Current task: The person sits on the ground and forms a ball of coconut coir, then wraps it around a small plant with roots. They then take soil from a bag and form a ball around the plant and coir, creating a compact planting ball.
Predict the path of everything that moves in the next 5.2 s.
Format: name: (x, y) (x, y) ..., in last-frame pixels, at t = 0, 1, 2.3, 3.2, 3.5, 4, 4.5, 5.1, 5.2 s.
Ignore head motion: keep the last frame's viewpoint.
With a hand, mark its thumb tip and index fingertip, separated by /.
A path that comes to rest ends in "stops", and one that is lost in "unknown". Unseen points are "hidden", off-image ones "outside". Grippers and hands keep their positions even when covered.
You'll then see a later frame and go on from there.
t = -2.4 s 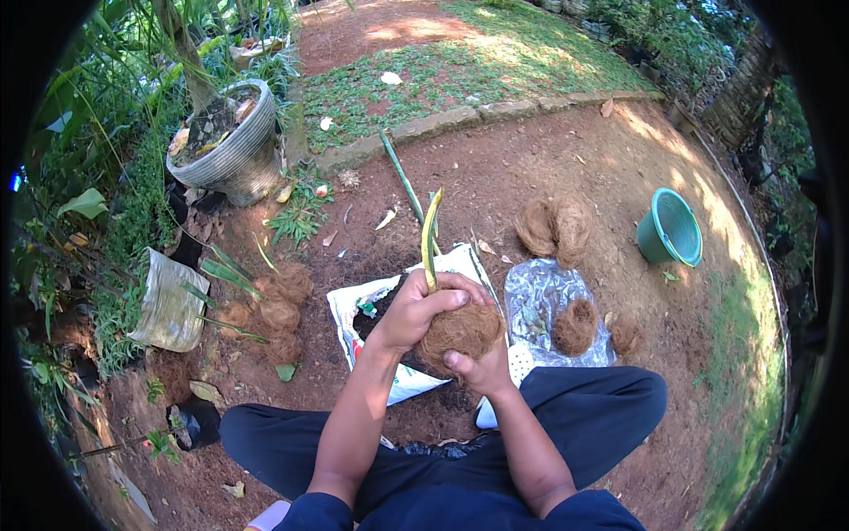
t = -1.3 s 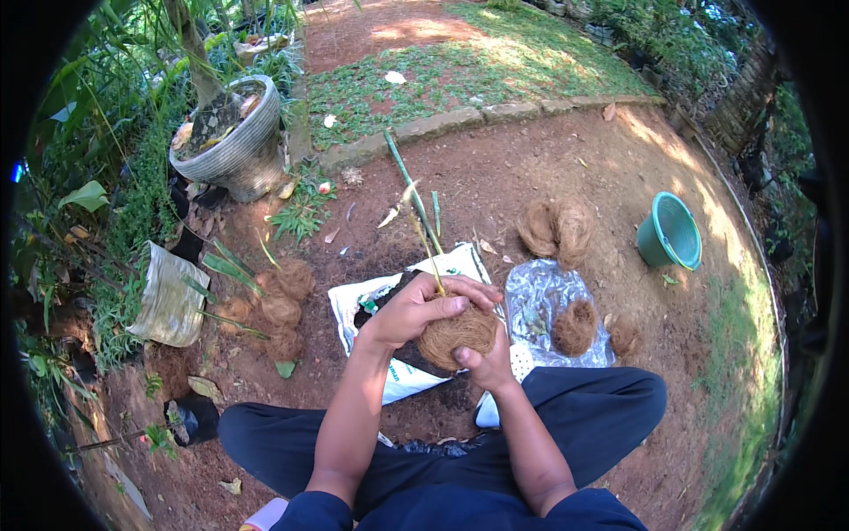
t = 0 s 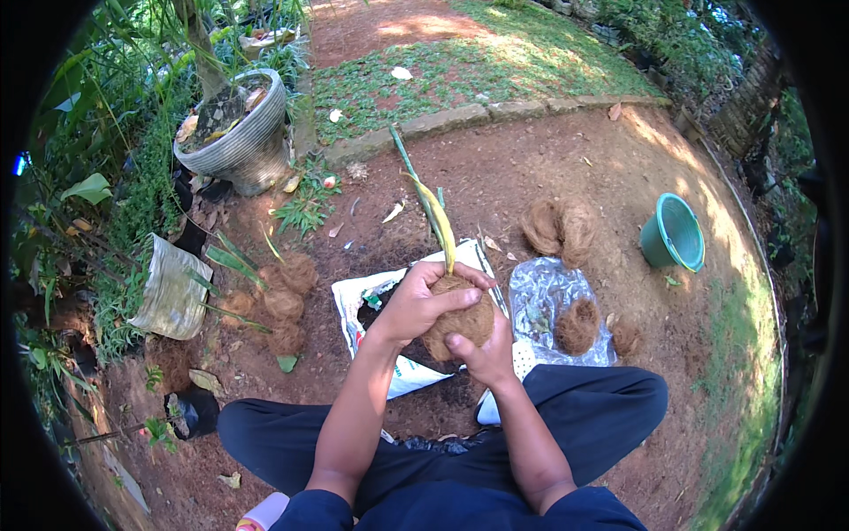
coir-wrapped ball with yellow-green leaf: (459, 319) (455, 311) (348, 300) (310, 293) (315, 292) (320, 298) stops
left hand: (478, 299)/(483, 290) (465, 289)/(469, 277) (330, 285)/(351, 263) (298, 295)/(309, 303) (304, 296)/(313, 302) (310, 304)/(316, 309) (303, 322)/(311, 318) (323, 326)/(321, 328) (333, 316)/(331, 317)
right hand: (449, 338)/(459, 293) (462, 334)/(478, 286) (355, 322)/(361, 275) (318, 315)/(322, 285) (323, 312)/(325, 282) (326, 317)/(328, 289) (325, 321)/(326, 284) (350, 313)/(355, 287) (365, 315)/(371, 290)

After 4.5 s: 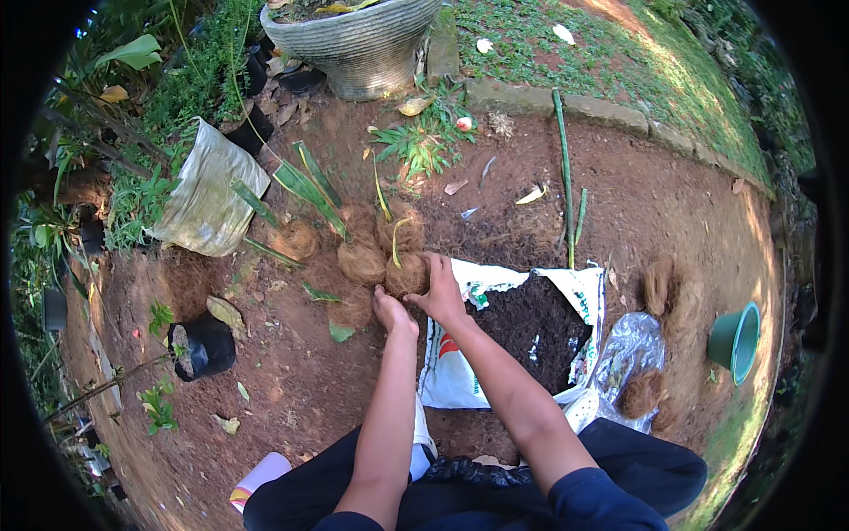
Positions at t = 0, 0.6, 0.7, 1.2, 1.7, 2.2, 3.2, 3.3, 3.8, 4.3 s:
left hand: (376, 286)/(384, 279) (400, 299)/(396, 299) (420, 295)/(415, 293) (496, 355)/(486, 325) (473, 389)/(473, 364) (475, 378)/(449, 361) (508, 349)/(486, 310) (513, 341)/(494, 303) (460, 390)/(464, 377) (478, 389)/(461, 364)
right hand: (409, 299)/(426, 255) (447, 304)/(464, 275) (465, 313)/(482, 286) (533, 365)/(559, 343) (522, 398)/(543, 370) (528, 388)/(536, 378) (532, 347)/(549, 315) (535, 340)/(558, 308) (487, 402)/(491, 384) (521, 382)/(542, 358)

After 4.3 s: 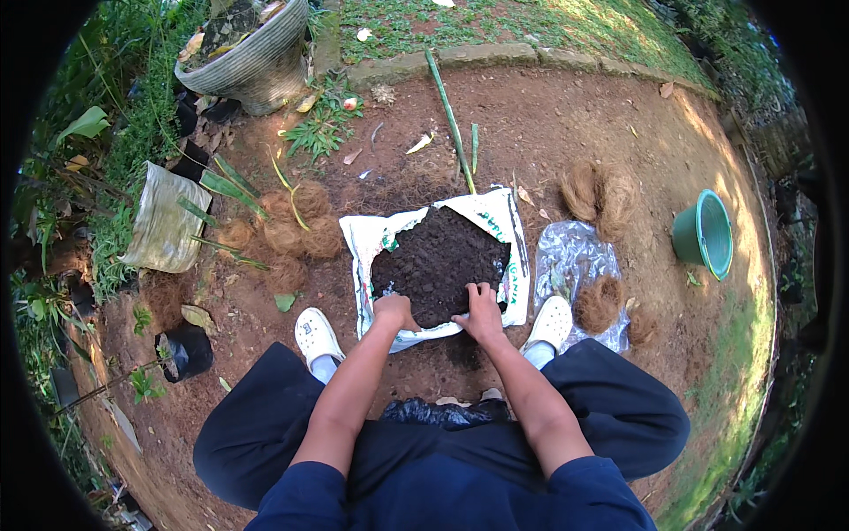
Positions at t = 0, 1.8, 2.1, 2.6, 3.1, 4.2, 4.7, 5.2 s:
short green plant cutting: (474, 149) (474, 149) (474, 149) (478, 147) (490, 169) (433, 258) (451, 254) (461, 255)
left hand: (419, 331)/(400, 312) (477, 191)/(474, 179) (470, 149)/(467, 143) (480, 148)/(474, 140) (483, 165)/(483, 169) (429, 281)/(426, 269) (443, 282)/(443, 274) (441, 284)/(425, 256)
right hand: (459, 316)/(471, 287) (481, 176)/(483, 174) (478, 149)/(481, 139) (483, 144)/(488, 131) (494, 177)/(495, 173) (447, 278)/(456, 260) (467, 258)/(447, 269) (449, 256)/(450, 255)

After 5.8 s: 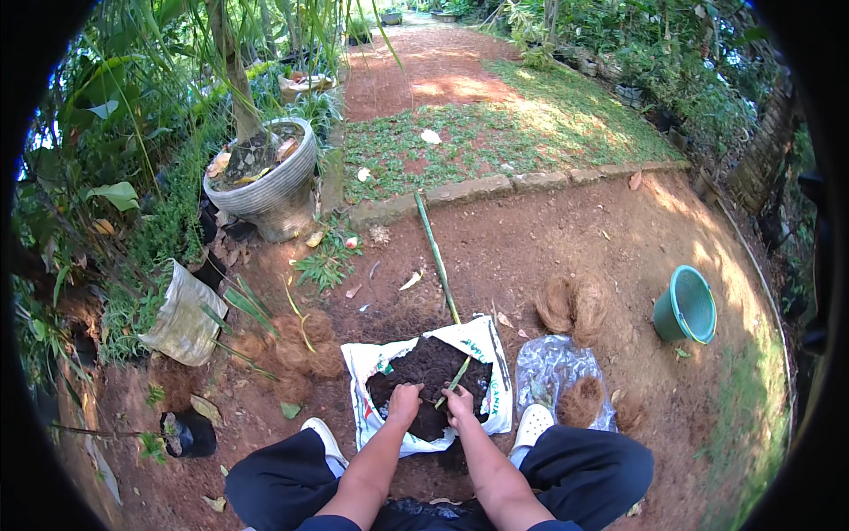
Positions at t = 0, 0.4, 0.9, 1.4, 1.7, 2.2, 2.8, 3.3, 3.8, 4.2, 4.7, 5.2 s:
short green plant cutting: (454, 381) (458, 381) (454, 385) (448, 381) (443, 369) (458, 371) (468, 377) (457, 374) (455, 362) (453, 358) (442, 360) (438, 360)
left hand: (420, 402)/(421, 384) (419, 400)/(415, 372) (413, 394)/(409, 384) (420, 394)/(413, 384) (437, 399)/(435, 390) (445, 399)/(440, 394) (408, 394)/(395, 372) (413, 392)/(404, 386) (439, 393)/(440, 380) (441, 393)/(439, 383) (417, 360)/(424, 359) (429, 370)/(447, 376)
right hand: (441, 390)/(444, 383) (444, 390)/(447, 381) (441, 395)/(443, 386) (437, 390)/(437, 381) (456, 372)/(433, 382) (468, 373)/(446, 384) (479, 379)/(455, 387) (467, 374)/(445, 384) (468, 365)/(441, 374) (452, 360)/(439, 376) (455, 360)/(431, 373) (457, 369)/(458, 365)

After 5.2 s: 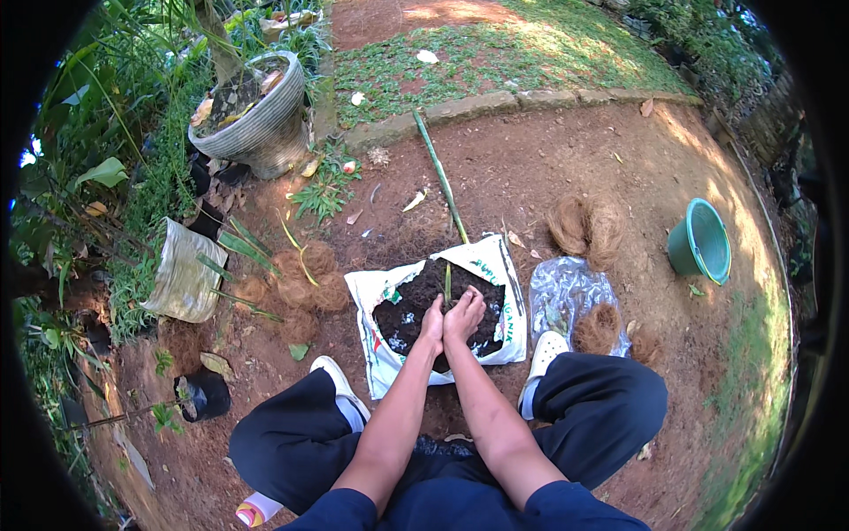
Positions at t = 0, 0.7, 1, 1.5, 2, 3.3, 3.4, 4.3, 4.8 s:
short green plant cutting: (447, 284) (451, 279) (457, 286) (458, 279) (445, 277) (450, 284) (453, 284) (408, 313) (411, 315)
left hand: (439, 295)/(458, 301) (439, 290)/(455, 295) (443, 296)/(459, 295) (442, 287)/(455, 296) (454, 292)/(461, 292) (438, 294)/(460, 300) (443, 295)/(463, 302) (396, 303)/(415, 315) (403, 310)/(420, 319)
right hand: (468, 292)/(469, 288) (484, 280)/(461, 288) (469, 281)/(461, 284) (471, 281)/(466, 284) (468, 283)/(455, 294) (468, 290)/(464, 292) (472, 292)/(478, 289) (444, 285)/(453, 273) (424, 305)/(425, 282)

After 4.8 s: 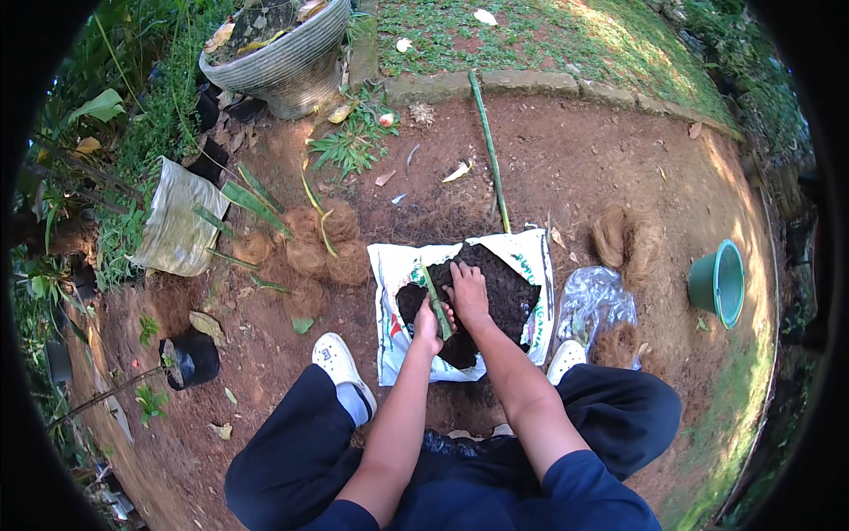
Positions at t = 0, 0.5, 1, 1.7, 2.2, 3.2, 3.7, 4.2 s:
short green plant cutting: (435, 300) (428, 296) (443, 280) (463, 270) (477, 280) (504, 282) (480, 263) (485, 258)
left hand: (426, 292)/(444, 306) (421, 288)/(436, 296) (437, 280)/(457, 281) (455, 277)/(479, 290) (475, 288)/(487, 300) (481, 286)/(495, 292) (492, 275)/(504, 282) (496, 275)/(506, 286)
right hand: (448, 289)/(454, 265) (466, 280)/(471, 270) (471, 305)/(469, 293) (507, 282)/(492, 282) (509, 290)/(503, 285) (531, 287)/(523, 283) (526, 274)/(505, 275) (531, 277)/(508, 277)

